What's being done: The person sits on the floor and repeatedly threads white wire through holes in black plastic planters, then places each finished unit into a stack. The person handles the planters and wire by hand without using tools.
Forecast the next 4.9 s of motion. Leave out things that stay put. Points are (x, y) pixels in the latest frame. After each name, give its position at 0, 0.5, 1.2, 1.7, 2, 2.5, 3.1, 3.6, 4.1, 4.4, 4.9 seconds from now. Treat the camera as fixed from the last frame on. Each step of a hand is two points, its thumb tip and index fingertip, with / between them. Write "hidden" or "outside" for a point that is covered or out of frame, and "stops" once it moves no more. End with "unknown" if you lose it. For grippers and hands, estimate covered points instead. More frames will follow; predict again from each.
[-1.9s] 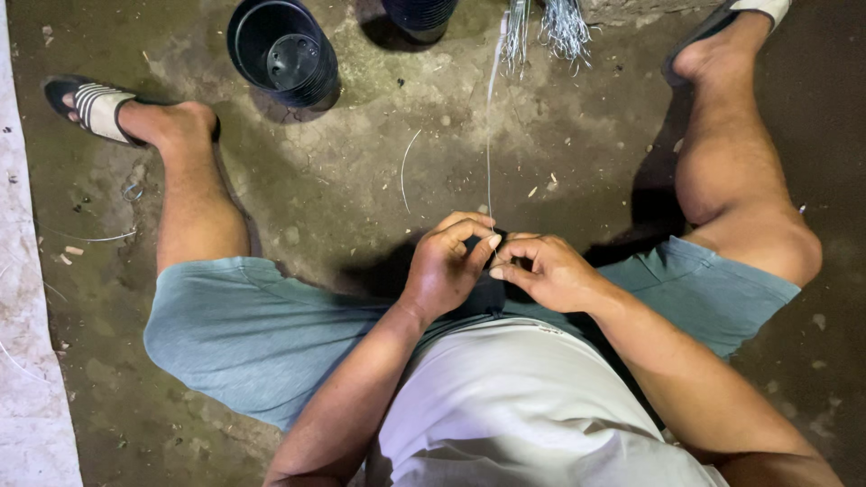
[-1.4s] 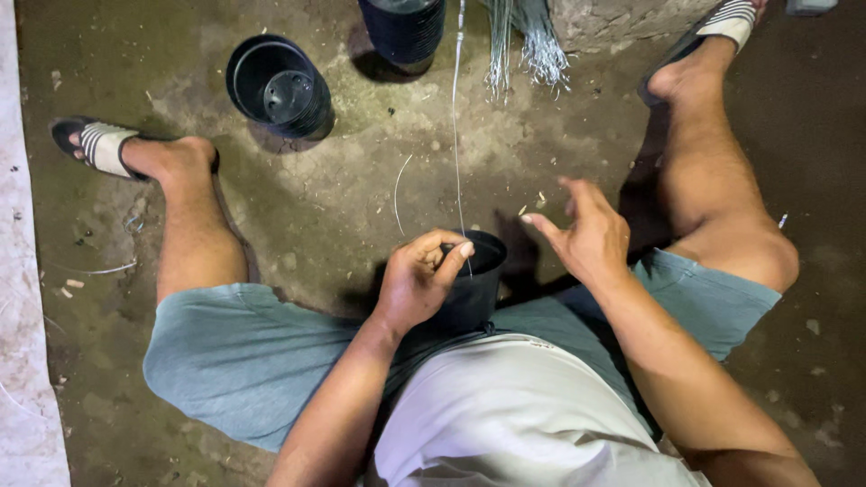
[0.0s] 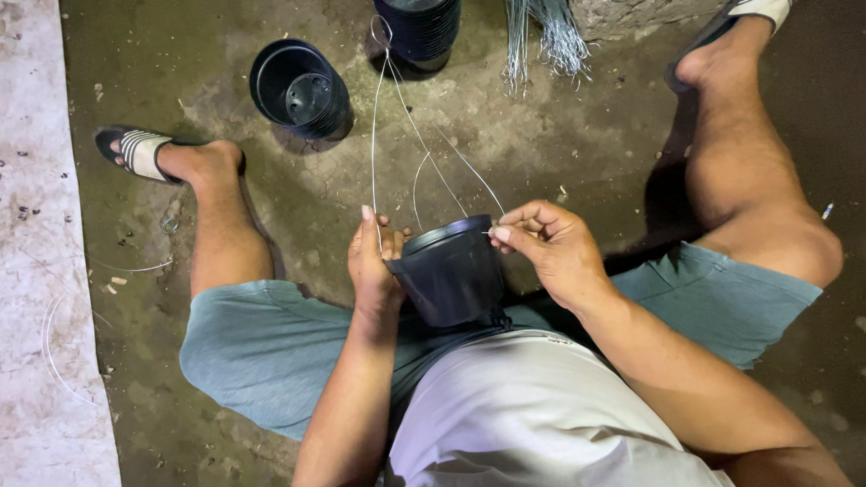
black plastic planter: (449, 271) (445, 274) (444, 270) (454, 259) (446, 257) (440, 264) (442, 272) (478, 221) (486, 220) (488, 231) (497, 243)
white wire hanger: (399, 122) (401, 122) (383, 108) (391, 85) (395, 83) (384, 90) (438, 103) (490, 108) (483, 160) (466, 141) (483, 150)
left hand: (361, 213)/(384, 222) (363, 212)/(382, 223) (359, 216)/(380, 233) (379, 225)/(396, 234) (367, 223)/(383, 229) (358, 219)/(376, 234) (369, 208)/(387, 224) (482, 261)/(477, 246) (497, 268)/(498, 260) (500, 271)/(499, 265) (503, 277)/(505, 273)
right hand: (502, 230)/(501, 227) (499, 234)/(498, 226) (499, 236)/(502, 230) (517, 229)/(524, 227) (519, 236)/(522, 231) (512, 258)/(510, 229) (504, 292)/(505, 275) (502, 265)/(509, 250) (509, 266)/(518, 254) (512, 272)/(520, 264) (512, 284)/(522, 275)

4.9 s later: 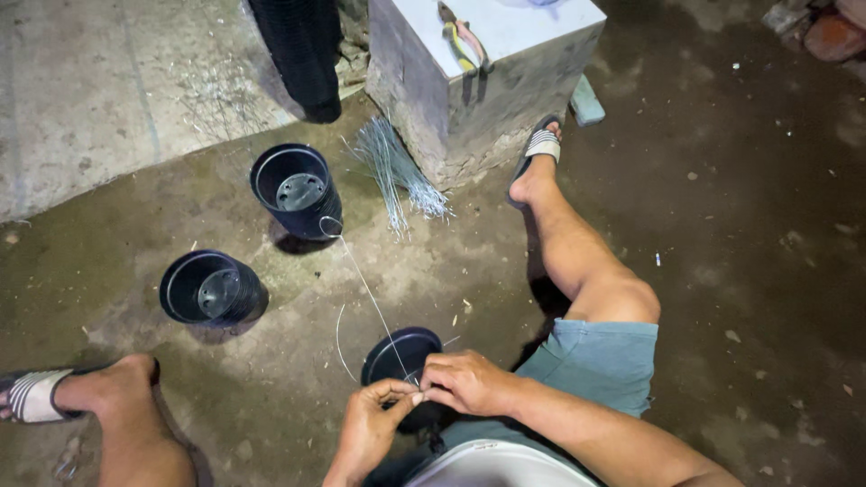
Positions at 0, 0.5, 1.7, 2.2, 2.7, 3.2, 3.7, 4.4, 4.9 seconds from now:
black plastic planter: (403, 368) (427, 417) (430, 408) (416, 389) (398, 380) (395, 356) (396, 341) (382, 336) (357, 303)
white wire hanger: (369, 295) (374, 304) (359, 303) (341, 311) (366, 333) (336, 346) (366, 339) (354, 291) hidden
left hand: (419, 397)/(420, 393) (421, 396)/(412, 378) (420, 380)/(417, 384) (409, 378)/(411, 379) (322, 351)/(311, 352) (292, 329)/(285, 315) (348, 343)/(348, 329) (322, 296)/(301, 250) (256, 277)/(117, 235)
right hand: (425, 400)/(430, 389) (430, 391)/(426, 386) (426, 395)/(440, 387) (427, 405)/(422, 390) (426, 402)/(426, 398) (421, 383)/(419, 377) (417, 377)/(414, 369) (413, 361)/(397, 354) (383, 336)/(374, 327)

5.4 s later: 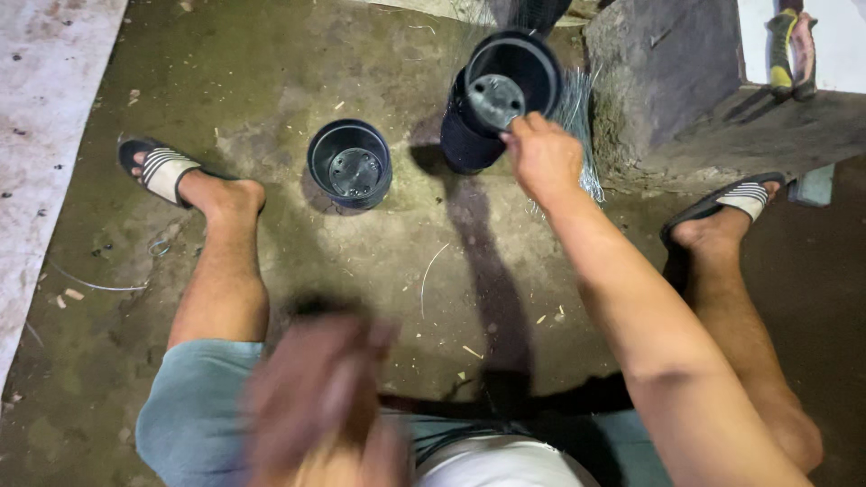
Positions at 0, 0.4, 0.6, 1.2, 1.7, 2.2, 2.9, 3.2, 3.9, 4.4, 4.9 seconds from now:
white wire hanger: hidden hidden hidden hidden (561, 211) (537, 226) (469, 313) (466, 331) (552, 321) (553, 329) (524, 364)
left hand: (366, 256)/(314, 218) (236, 126)/(202, 118) (245, 122)/(222, 120) (263, 114)/(253, 117) (518, 275)/(517, 278) (527, 309)/(530, 299) (457, 268)/(467, 258) (453, 265)/(461, 256) (547, 338)/(551, 329) (554, 343)/(558, 336) (559, 368)/(560, 354)
right hand: (505, 137)/(516, 132) (491, 141)/(505, 118) (491, 215)/(498, 186) (552, 218)/(552, 213) (549, 240)/(552, 240) (525, 309)/(518, 323) (492, 390)/(490, 399) (488, 398)/(489, 396) (561, 319)/(554, 306) (567, 323)/(562, 320) (574, 355)/(570, 348)

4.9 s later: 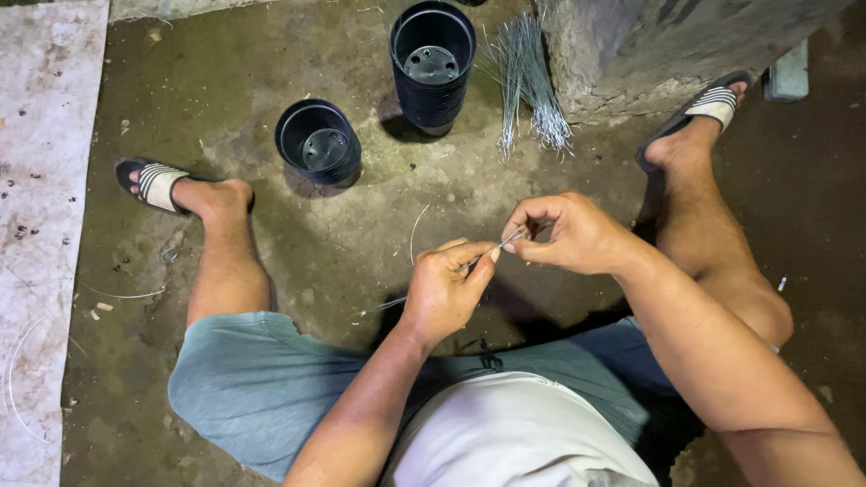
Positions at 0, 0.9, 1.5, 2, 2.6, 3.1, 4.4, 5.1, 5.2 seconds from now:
black plastic planter: (317, 139) (317, 139) (317, 139) (317, 139) (318, 133) (320, 133) (449, 251) (455, 273) (457, 275)
white wire hanger: (467, 264) (485, 227) (457, 231) (470, 210) (581, 179) (560, 176) (421, 144) (378, 207) (373, 223)
left hand: (493, 257)/(495, 248) (480, 239)/(481, 218) (455, 232)/(456, 222) (440, 236)/(454, 203) (338, 159)/(331, 161) (341, 152)/(335, 151) (446, 243)/(447, 233) (459, 269)/(458, 259) (459, 267)/(458, 256)
right hand: (513, 249)/(508, 245) (503, 198)/(505, 193) (533, 221)/(529, 219) (528, 252)/(526, 251) (529, 233)/(524, 231) (522, 230)/(516, 232) (471, 245)/(476, 239) (464, 264)/(471, 259) (466, 263)/(470, 259)

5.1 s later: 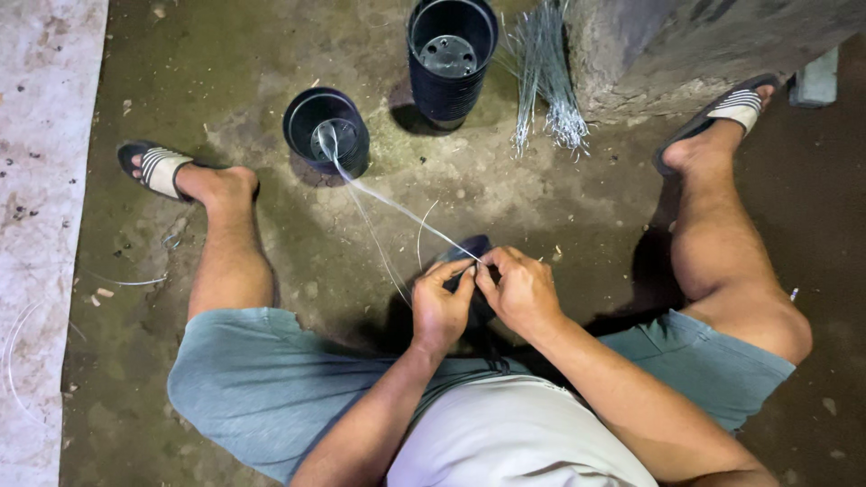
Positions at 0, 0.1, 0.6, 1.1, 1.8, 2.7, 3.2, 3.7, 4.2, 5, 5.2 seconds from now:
black plastic planter: (467, 275) (469, 277) (478, 281) (475, 278) (496, 299) (496, 312) (502, 326) stops
white wire hanger: (392, 207) (386, 223) (364, 264) (365, 267) (432, 202) (455, 213) (498, 240) (456, 245) (478, 214) stops
left hand: (472, 272)/(470, 262) (472, 269)/(471, 259) (474, 271)/(477, 262) (476, 272)/(475, 265) (496, 285)/(491, 278) (503, 311)/(506, 305) (498, 314)/(502, 307) (491, 317)/(494, 313) (496, 306)/(494, 299) (502, 304)/(505, 305) (499, 300)/(500, 303)
right hand: (477, 268)/(485, 263) (479, 267)/(484, 263) (487, 266)/(494, 261) (489, 270)/(493, 266) (503, 296)/(509, 288) (502, 316)/(514, 306) (511, 322)/(513, 317) (510, 321)/(517, 316) (514, 318)/(518, 303) (511, 315)/(514, 313) (515, 314)/(517, 311)

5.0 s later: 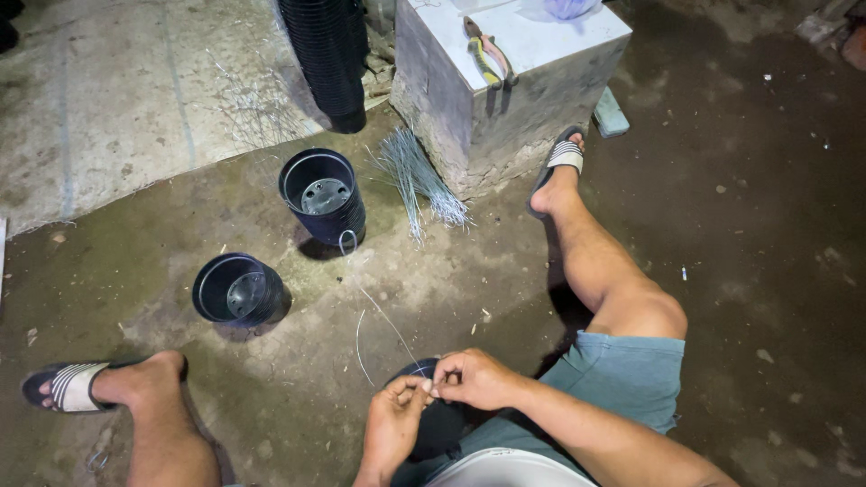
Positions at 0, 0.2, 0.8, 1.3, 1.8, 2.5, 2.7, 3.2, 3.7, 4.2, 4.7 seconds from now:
black plastic planter: (429, 406) (430, 404) (434, 412) (437, 411) (423, 411) (398, 402) (399, 405) (399, 381) (411, 349) stops
white wire hanger: (383, 314) (378, 315) (387, 314) (386, 308) (378, 309) (365, 298) (382, 319) (385, 343) (421, 342) (426, 342) (430, 313)
left hand: (429, 386)/(433, 386) (425, 384)/(429, 386) (432, 385)/(430, 385) (426, 383)/(429, 382) (425, 380)/(425, 378) (334, 319)/(336, 299) (349, 330)/(354, 313) (381, 335)/(388, 332) (406, 335)/(411, 333) (404, 333)/(409, 331) (412, 307)/(414, 301)
right hand: (437, 394)/(440, 391) (436, 393)/(438, 389) (437, 400)/(450, 391) (441, 407)/(436, 401) (445, 403)/(444, 400) (442, 387)/(443, 384) (448, 387)/(446, 385) (442, 370)/(439, 366) (423, 317)/(422, 315) (424, 309)/(419, 316) (427, 386)/(426, 392)

